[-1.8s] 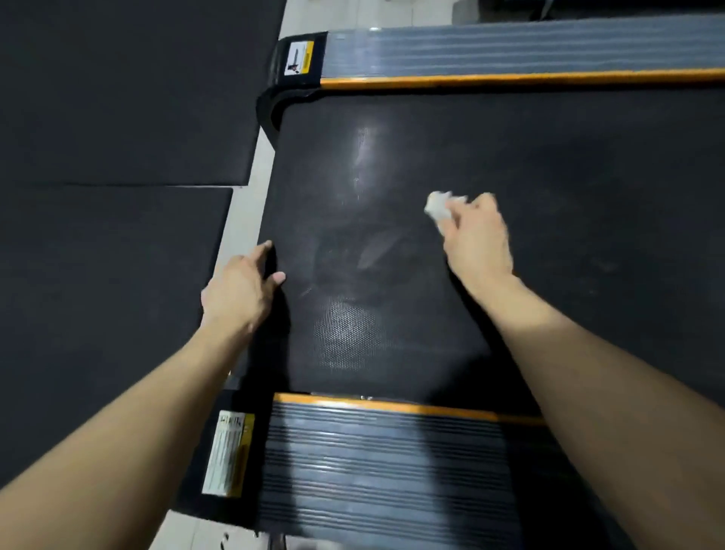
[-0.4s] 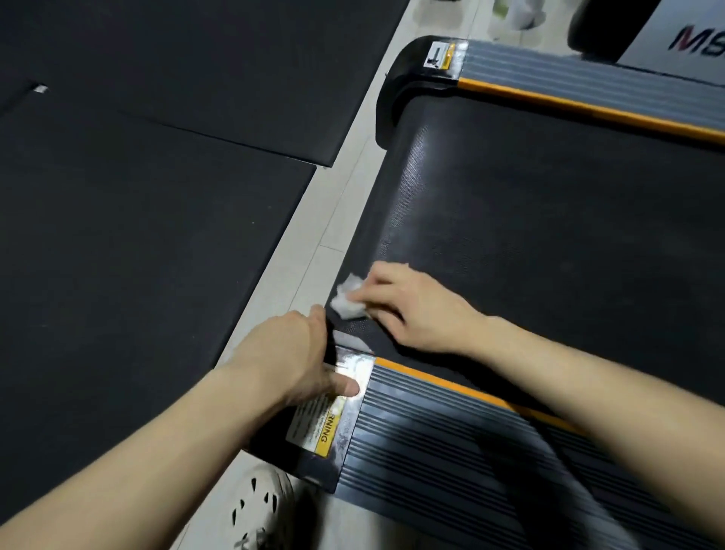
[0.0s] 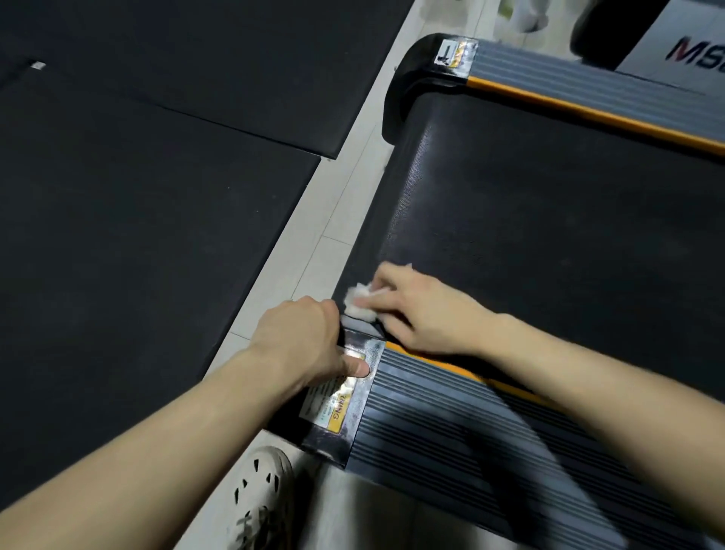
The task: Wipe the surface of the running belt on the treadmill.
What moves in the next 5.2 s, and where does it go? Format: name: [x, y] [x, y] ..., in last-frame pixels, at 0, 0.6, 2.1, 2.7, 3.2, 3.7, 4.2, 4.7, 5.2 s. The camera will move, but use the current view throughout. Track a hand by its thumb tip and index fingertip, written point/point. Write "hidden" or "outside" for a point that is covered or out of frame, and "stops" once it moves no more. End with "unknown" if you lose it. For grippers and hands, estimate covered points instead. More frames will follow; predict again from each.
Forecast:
white cleaning wipe: [360, 302] [551, 278] [555, 211] [556, 179] [509, 201] [594, 235] [665, 243] [540, 319] [544, 355]
left hand: [373, 369]/[326, 328] [367, 368]/[353, 318] [486, 322]/[446, 245] [482, 337]/[477, 240] [483, 334]/[480, 238] [487, 336]/[484, 239] [490, 340]/[483, 245] [486, 334]/[485, 244] [493, 339]/[484, 245]
right hand: [381, 302]/[359, 295] [549, 290]/[543, 282] [588, 207]/[575, 202] [548, 186]/[558, 174] [514, 240]/[497, 211] [584, 261]/[573, 240] [615, 250]/[614, 236] [551, 341]/[523, 327] [563, 375]/[527, 349]

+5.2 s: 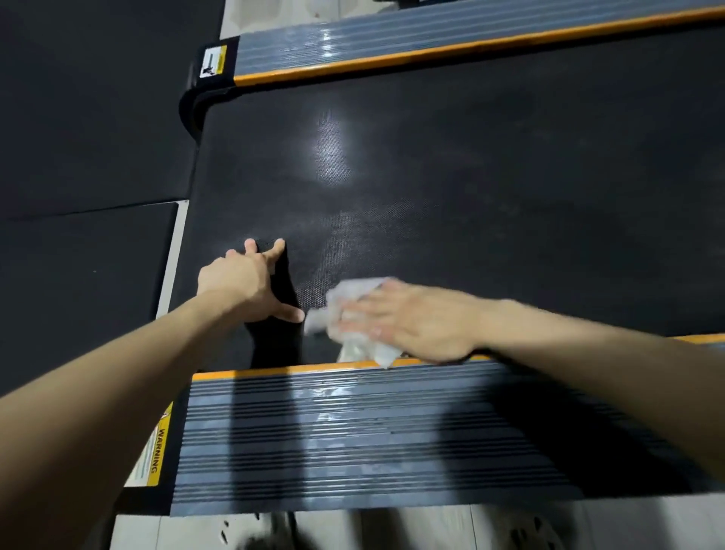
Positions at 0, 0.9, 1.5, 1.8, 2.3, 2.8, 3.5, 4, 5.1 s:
white cleaning wipe: [356, 319] [383, 286] [384, 294] [381, 279] [349, 308] [370, 236] [498, 246] [571, 276] [628, 182]
left hand: [316, 321]/[287, 234] [317, 320]/[289, 230] [316, 322]/[287, 233] [317, 321]/[288, 232] [315, 321]/[287, 233] [312, 320]/[288, 232] [356, 346]/[342, 276] [357, 355]/[350, 268] [430, 335]/[430, 220]
right hand: [375, 331]/[343, 318] [395, 293]/[387, 281] [412, 308]/[386, 297] [374, 311]/[353, 277] [368, 288]/[352, 283] [394, 261]/[393, 256] [499, 265]/[489, 240] [585, 299]/[591, 268] [630, 209]/[639, 190]

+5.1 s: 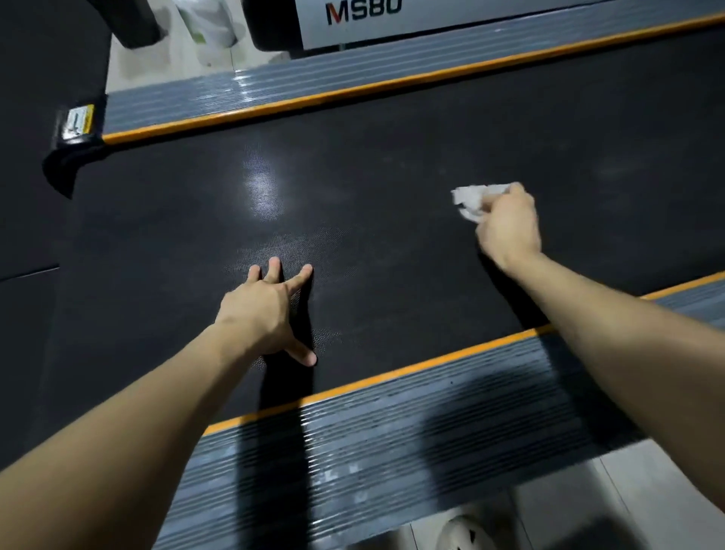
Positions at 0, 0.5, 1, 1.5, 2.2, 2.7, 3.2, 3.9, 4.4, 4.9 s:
white cleaning wipe: [476, 200] [433, 199] [422, 186] [467, 221] [416, 320] [534, 258] [483, 277] [482, 260] [363, 285] [339, 268]
left hand: [322, 368]/[313, 256] [323, 365]/[316, 253] [321, 367]/[313, 253] [321, 344]/[305, 281] [354, 352]/[348, 322] [380, 359]/[360, 340] [422, 331]/[429, 271] [446, 348]/[435, 277] [329, 266]/[304, 242] [302, 268]/[284, 239]
right hand: [481, 222]/[486, 205] [447, 226]/[445, 211] [406, 213]/[416, 196] [456, 237]/[467, 225] [416, 356]/[414, 338] [547, 275]/[550, 265] [505, 295]/[482, 281] [496, 281]/[493, 281] [385, 302]/[375, 294] [357, 282]/[344, 283]

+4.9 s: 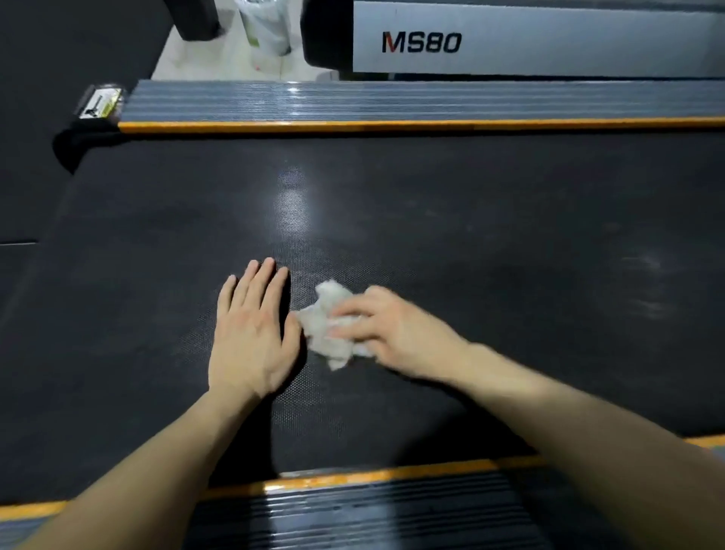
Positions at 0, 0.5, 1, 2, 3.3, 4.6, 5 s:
white cleaning wipe: [331, 323] [402, 216] [447, 190] [445, 230] [415, 193] [421, 191] [454, 224]
left hand: [291, 310]/[280, 272] [292, 309]/[281, 271] [293, 308]/[280, 271] [293, 310]/[279, 273] [256, 277]/[252, 255] [250, 269]/[240, 252] [248, 272]/[239, 253]
right hand: [348, 345]/[333, 341] [400, 242]/[402, 235] [441, 220]/[447, 205] [460, 274]/[453, 256] [410, 226]/[420, 205] [430, 225]/[415, 210] [457, 259]/[443, 239]

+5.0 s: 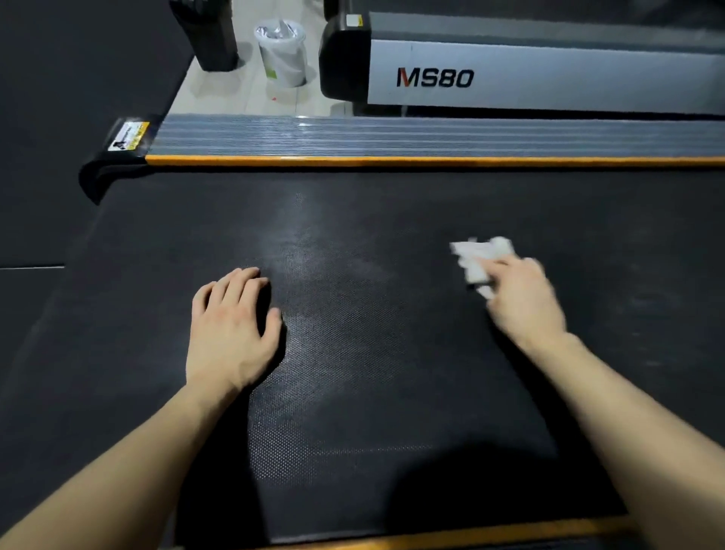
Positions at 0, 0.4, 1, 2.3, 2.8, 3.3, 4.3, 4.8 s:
white cleaning wipe: [480, 260] [288, 278] [380, 346] [649, 380] [631, 390] outside [710, 378] [692, 317]
left hand: [272, 307]/[263, 286] [273, 303]/[273, 281] [282, 305]/[274, 282] [574, 478]/[566, 350] [620, 483]/[556, 348] [670, 501]/[598, 370] [630, 385]/[592, 358] [603, 369]/[575, 331]
right hand: [483, 295]/[469, 274] [297, 313]/[277, 298] [408, 381]/[383, 371] [646, 407]/[636, 405] [656, 418]/[635, 404] outside outside/[709, 378] [719, 320]/[690, 317]

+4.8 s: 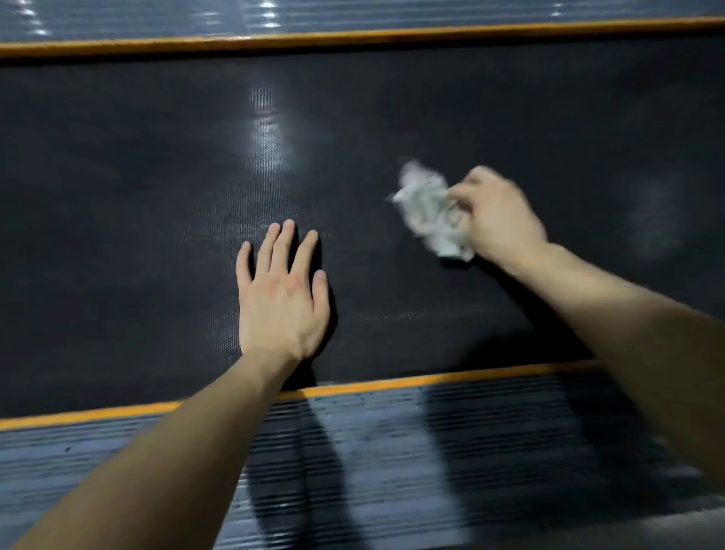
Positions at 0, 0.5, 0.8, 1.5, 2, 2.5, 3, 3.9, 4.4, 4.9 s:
white cleaning wipe: [432, 211] [348, 225] [339, 232] [392, 204] [516, 159] [432, 219] [344, 182] [355, 166] [390, 275] [506, 311]
left hand: [316, 268]/[307, 231] [317, 266]/[306, 230] [315, 267]/[293, 231] [315, 266]/[291, 229] [315, 265]/[292, 227] [317, 268]/[293, 229] [318, 266]/[296, 234] [315, 269]/[291, 231] [319, 266]/[311, 229] [473, 319]/[447, 230]
right hand: [446, 212]/[437, 212] [372, 250]/[355, 216] [349, 255]/[337, 229] [410, 233]/[388, 223] [508, 178]/[495, 172] [440, 247]/[426, 237] [361, 211]/[338, 203] [362, 189]/[348, 180] [414, 287]/[397, 281] [535, 335]/[510, 326]

